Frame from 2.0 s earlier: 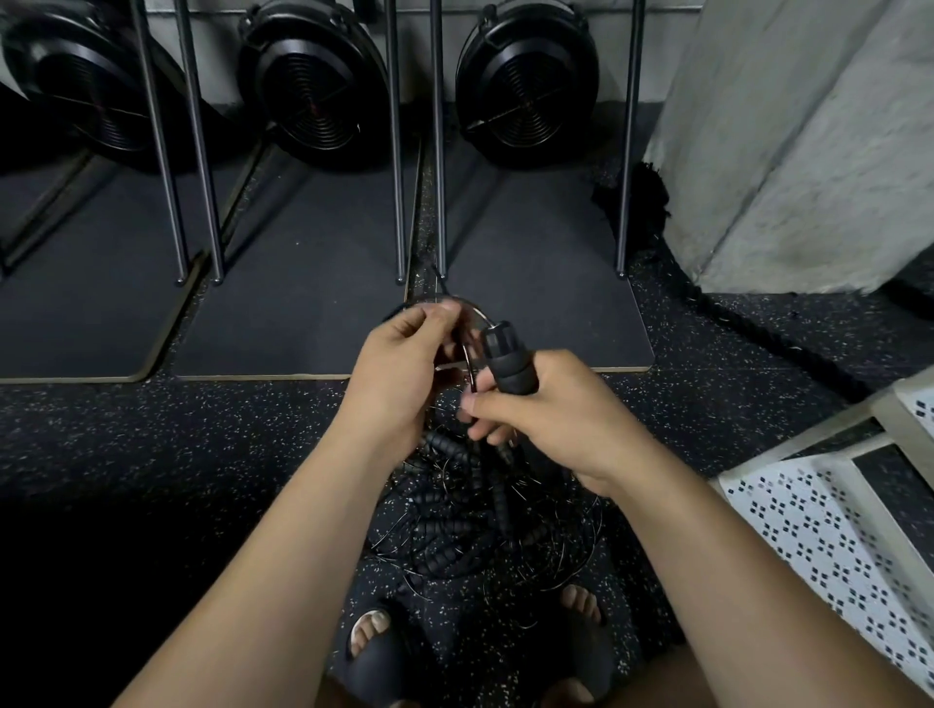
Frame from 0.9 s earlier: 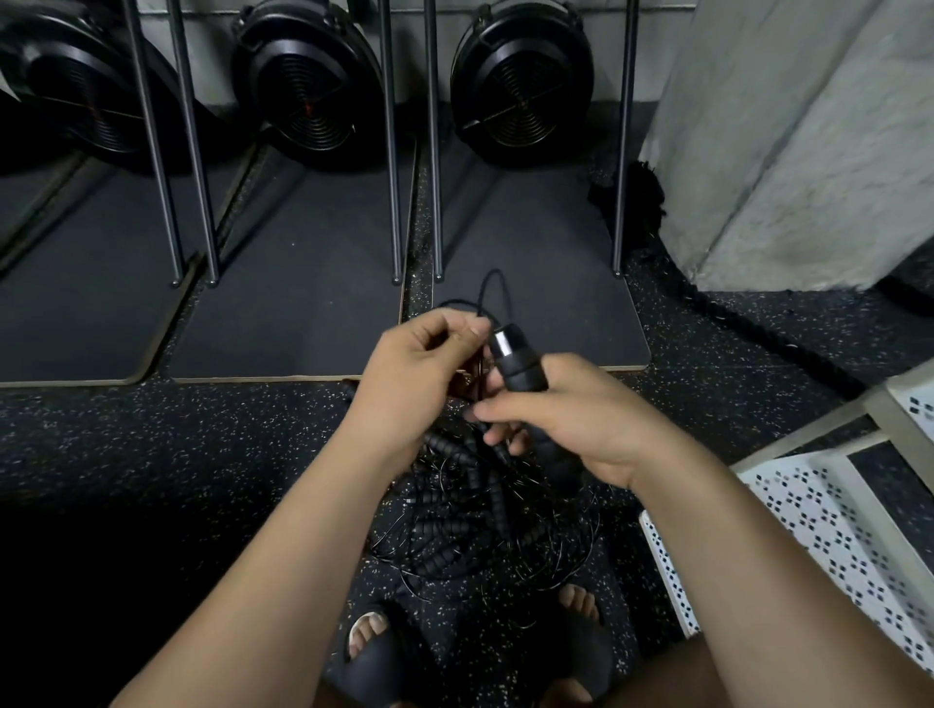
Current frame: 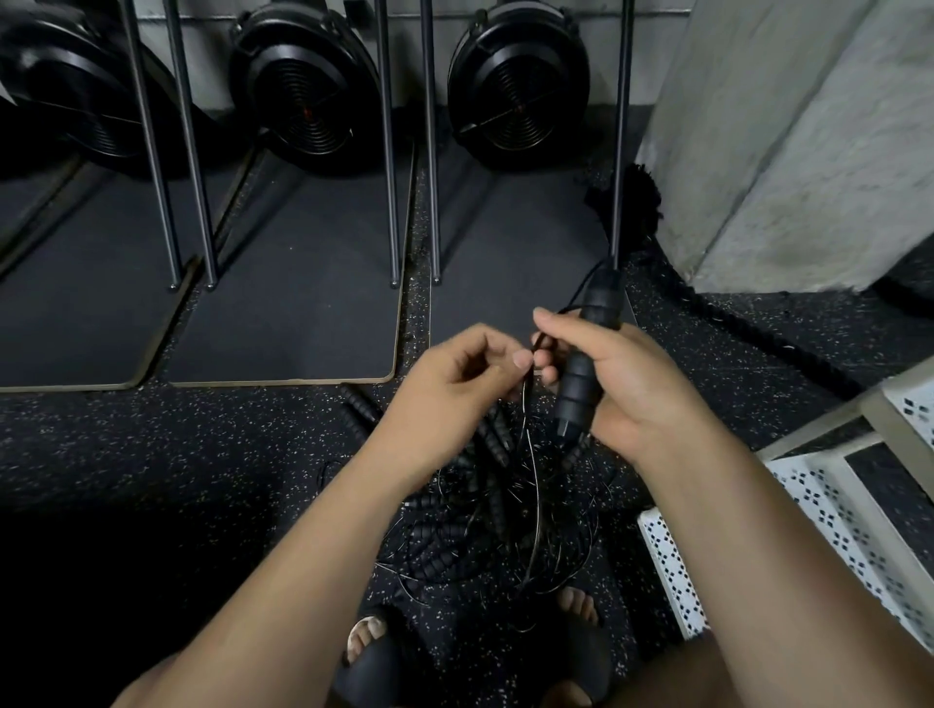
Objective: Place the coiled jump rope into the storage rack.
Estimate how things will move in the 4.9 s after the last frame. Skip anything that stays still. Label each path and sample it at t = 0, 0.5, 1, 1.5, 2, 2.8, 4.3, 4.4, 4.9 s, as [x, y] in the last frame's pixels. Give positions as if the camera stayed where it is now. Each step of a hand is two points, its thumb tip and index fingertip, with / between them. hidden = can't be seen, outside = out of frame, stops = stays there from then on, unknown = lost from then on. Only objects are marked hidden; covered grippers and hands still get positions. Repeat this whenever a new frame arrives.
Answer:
black jump rope with foam handles: [587, 356] [595, 352] [547, 389] [558, 390] [533, 384] [612, 339] [592, 351] [615, 336] [573, 385]
left hand: [523, 361]/[526, 366] [516, 373]/[510, 386] [476, 322]/[473, 336] [478, 339]/[473, 342] [473, 329]/[473, 327] [539, 399]/[525, 400] [510, 359]/[520, 375] [534, 380]/[539, 400] [496, 348]/[496, 364]
right hand: [529, 320]/[545, 326] [539, 313]/[548, 316] [485, 391]/[497, 390] [500, 397]/[510, 396] [474, 372]/[485, 381] [560, 305]/[573, 307] [535, 315]/[538, 315] [558, 298]/[562, 295] [527, 401]/[516, 383]

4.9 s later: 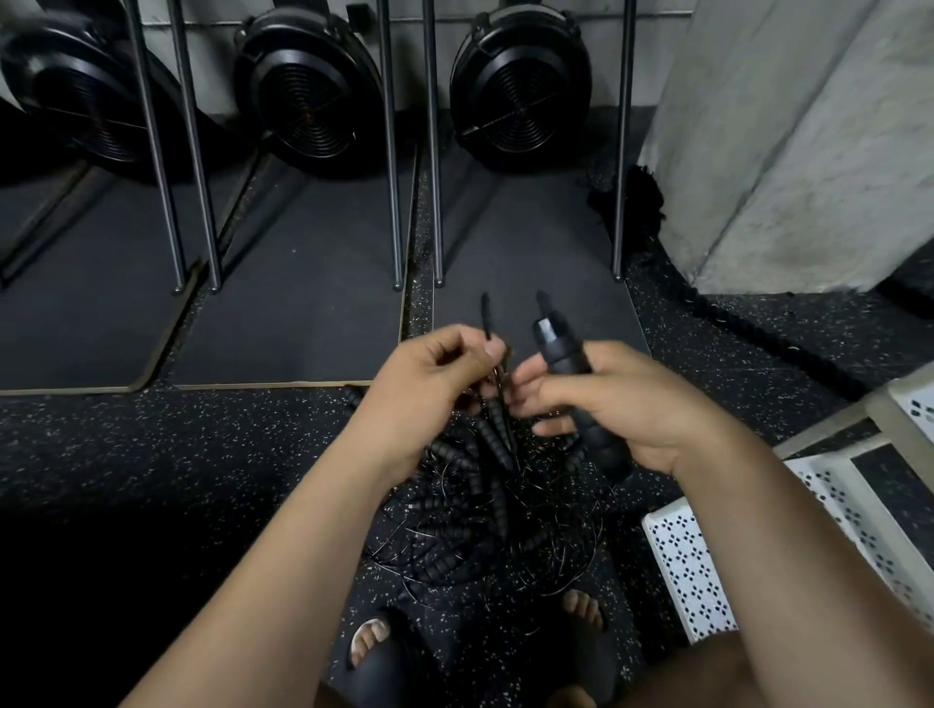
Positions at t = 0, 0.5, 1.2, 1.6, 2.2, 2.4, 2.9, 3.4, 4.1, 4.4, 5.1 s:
black jump rope with foam handles: [576, 387] [526, 392] [629, 349] [541, 392] [509, 383] [540, 360] [632, 326] [561, 388] [536, 379] [588, 348] [565, 390]
left hand: [500, 350]/[500, 366] [444, 314]/[449, 327] [533, 389]/[533, 402] [493, 332]/[492, 337] [458, 313]/[461, 320] [458, 312]/[461, 325] [510, 408]/[514, 424] [501, 367]/[499, 379] [429, 312]/[437, 317] [474, 420]/[506, 412] [498, 376]/[507, 370]
right hand: [531, 403]/[520, 385] [486, 428]/[485, 416] [587, 304]/[587, 301] [495, 425]/[485, 399] [457, 408]/[474, 400] [481, 373]/[490, 364] [585, 284]/[591, 275] [519, 410]/[511, 392] [487, 407]/[494, 393] [532, 314]/[531, 303] [523, 412]/[515, 390]

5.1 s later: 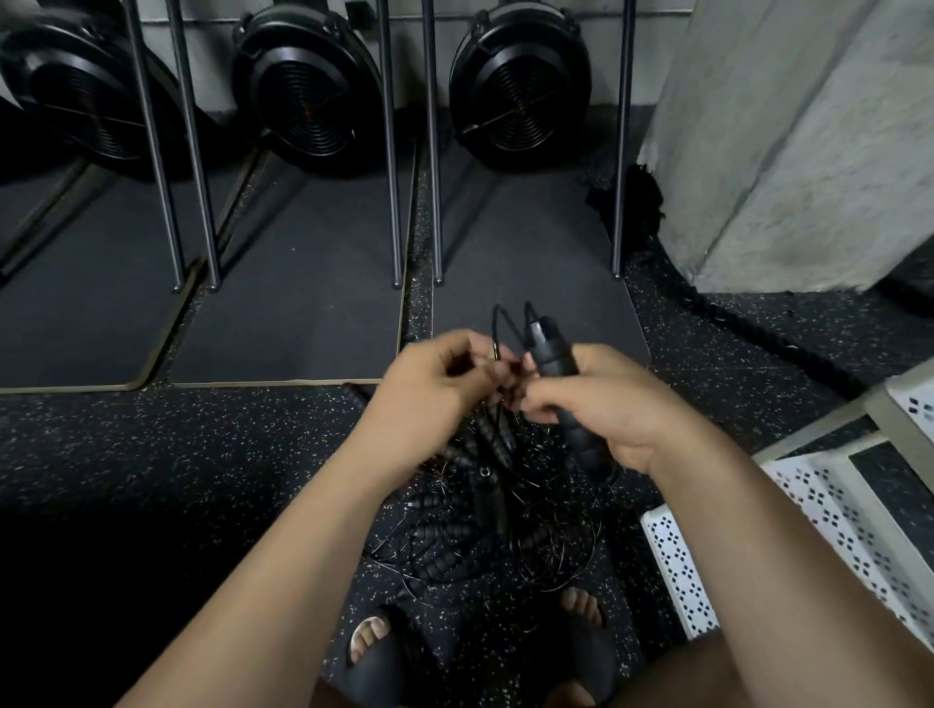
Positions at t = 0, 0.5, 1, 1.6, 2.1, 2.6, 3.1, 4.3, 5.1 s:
black jump rope with foam handles: [565, 387] [519, 382] [603, 346] [586, 392] [501, 372] [485, 369] [481, 364] [570, 291] [563, 340]
left hand: [497, 373]/[506, 367] [454, 319]/[454, 321] [519, 363]/[527, 401] [546, 430]/[532, 415] [464, 327]/[464, 331] [454, 317]/[459, 324] [416, 288]/[413, 297] [486, 338]/[498, 358] [493, 378]/[489, 333]
right hand: [523, 409]/[515, 387] [469, 415]/[479, 402] [553, 310]/[553, 297] [573, 306]/[576, 304] [517, 322]/[508, 338] [485, 324]/[470, 318] [459, 429]/[449, 358] [537, 316]/[535, 258] [551, 387]/[554, 295]

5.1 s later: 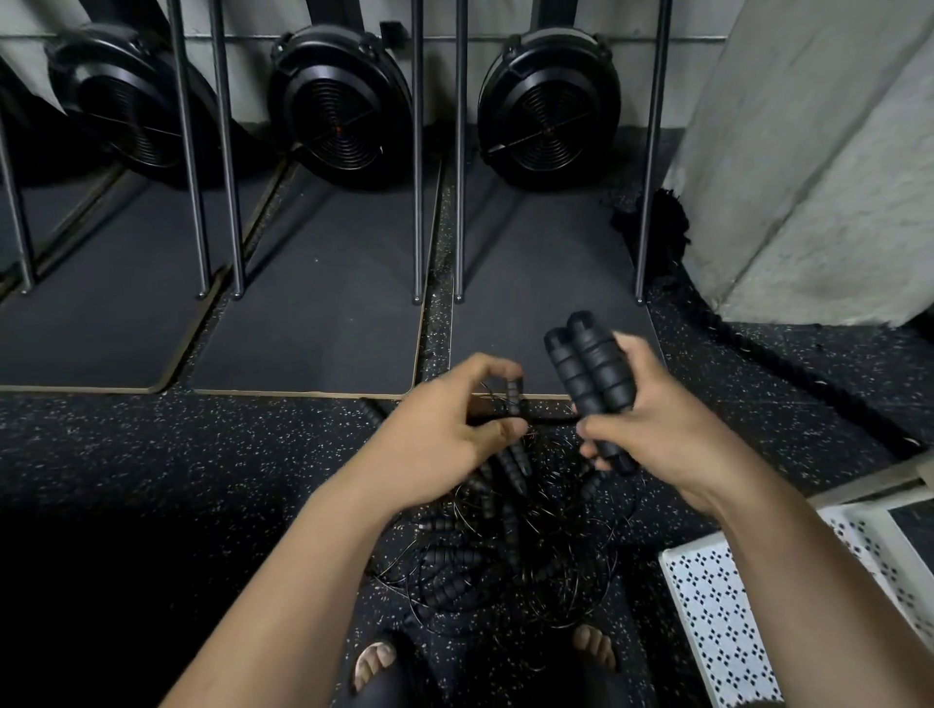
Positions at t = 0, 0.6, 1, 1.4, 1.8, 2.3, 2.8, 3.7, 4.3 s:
black jump rope with foam handles: [598, 384] [582, 372] [580, 424] [515, 497] [592, 343] [529, 485] [532, 377] [501, 529] [585, 318]
left hand: [525, 421]/[522, 373] [508, 374]/[517, 384] [521, 393]/[520, 351] [514, 382]/[524, 363] [498, 371]/[513, 355] [524, 409]/[523, 360] [500, 375]/[506, 414] [535, 435]/[526, 365] [510, 385]/[508, 375]
right hand: [583, 431]/[590, 335] [561, 450]/[529, 417] [569, 473]/[574, 424] [557, 567]/[501, 501] [569, 364]/[582, 342] [559, 550]/[528, 490] [553, 486]/[512, 403] [546, 576]/[505, 495] [575, 369]/[587, 345]

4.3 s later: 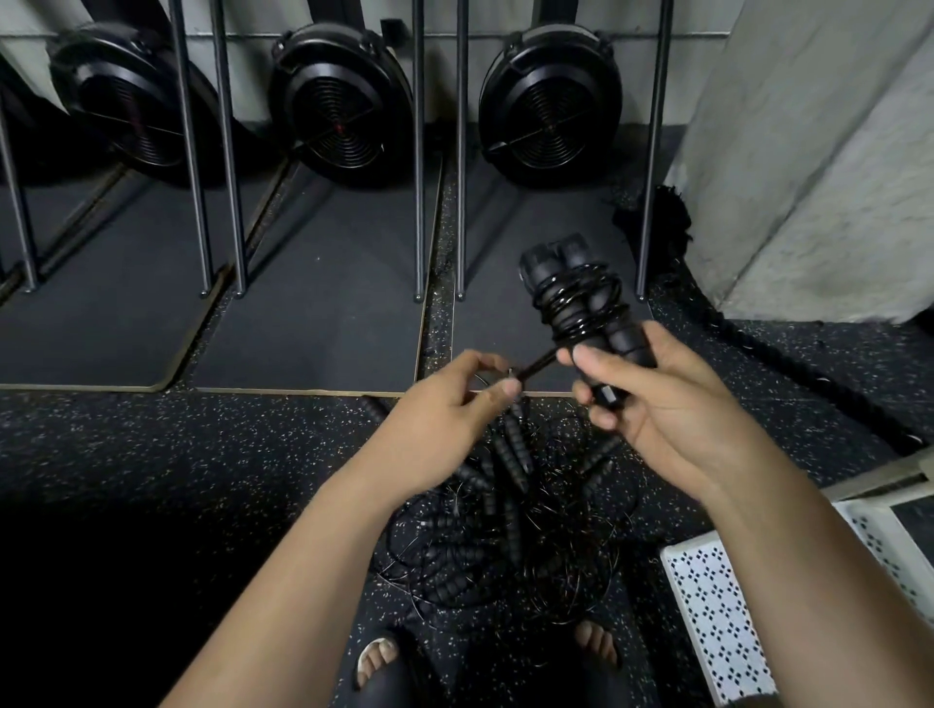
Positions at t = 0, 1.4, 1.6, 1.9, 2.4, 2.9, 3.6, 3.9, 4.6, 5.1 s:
black jump rope with foam handles: [587, 314] [580, 301] [589, 329] [568, 379] [485, 507] [526, 313] [531, 362] [554, 383] [585, 338] [561, 333]
left hand: [512, 381]/[509, 371] [514, 378]/[525, 398] [527, 405]/[528, 412] [532, 434]/[515, 442] [523, 452]/[499, 434] [508, 361]/[522, 384] [535, 408]/[555, 421] [536, 438]/[565, 427] [523, 408]/[526, 404] [501, 402]/[511, 405]
right hand: [577, 364]/[589, 341] [593, 360]/[579, 330] [583, 362]/[598, 352] [567, 415]/[602, 392] [535, 526]/[491, 471] [552, 371]/[533, 347] [551, 429]/[537, 401] [546, 464]/[537, 436] [556, 363]/[545, 368] [528, 389]/[549, 372]

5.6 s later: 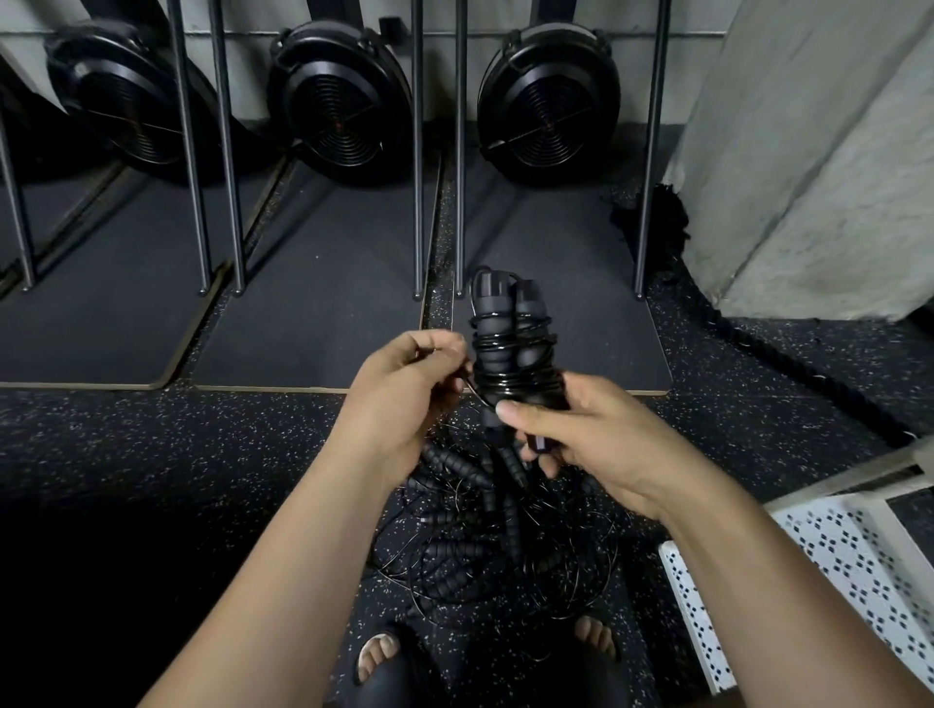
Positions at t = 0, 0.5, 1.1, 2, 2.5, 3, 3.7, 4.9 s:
black jump rope with foam handles: [515, 361] [495, 371] [497, 400] [504, 393] [497, 399] [503, 386] [563, 345] [495, 367]
left hand: [459, 354]/[461, 348] [445, 286]/[495, 328] [472, 317]/[484, 353] [470, 309]/[480, 346] [466, 312]/[480, 335] [473, 304]/[486, 327] [526, 394]/[521, 391] [458, 303]/[497, 345]
right hand: [502, 414]/[504, 414] [501, 427]/[483, 433] [496, 445]/[476, 424] [530, 385]/[497, 384] [510, 418]/[479, 412] [540, 388]/[492, 384] [567, 341]/[560, 333] [511, 359]/[488, 366]

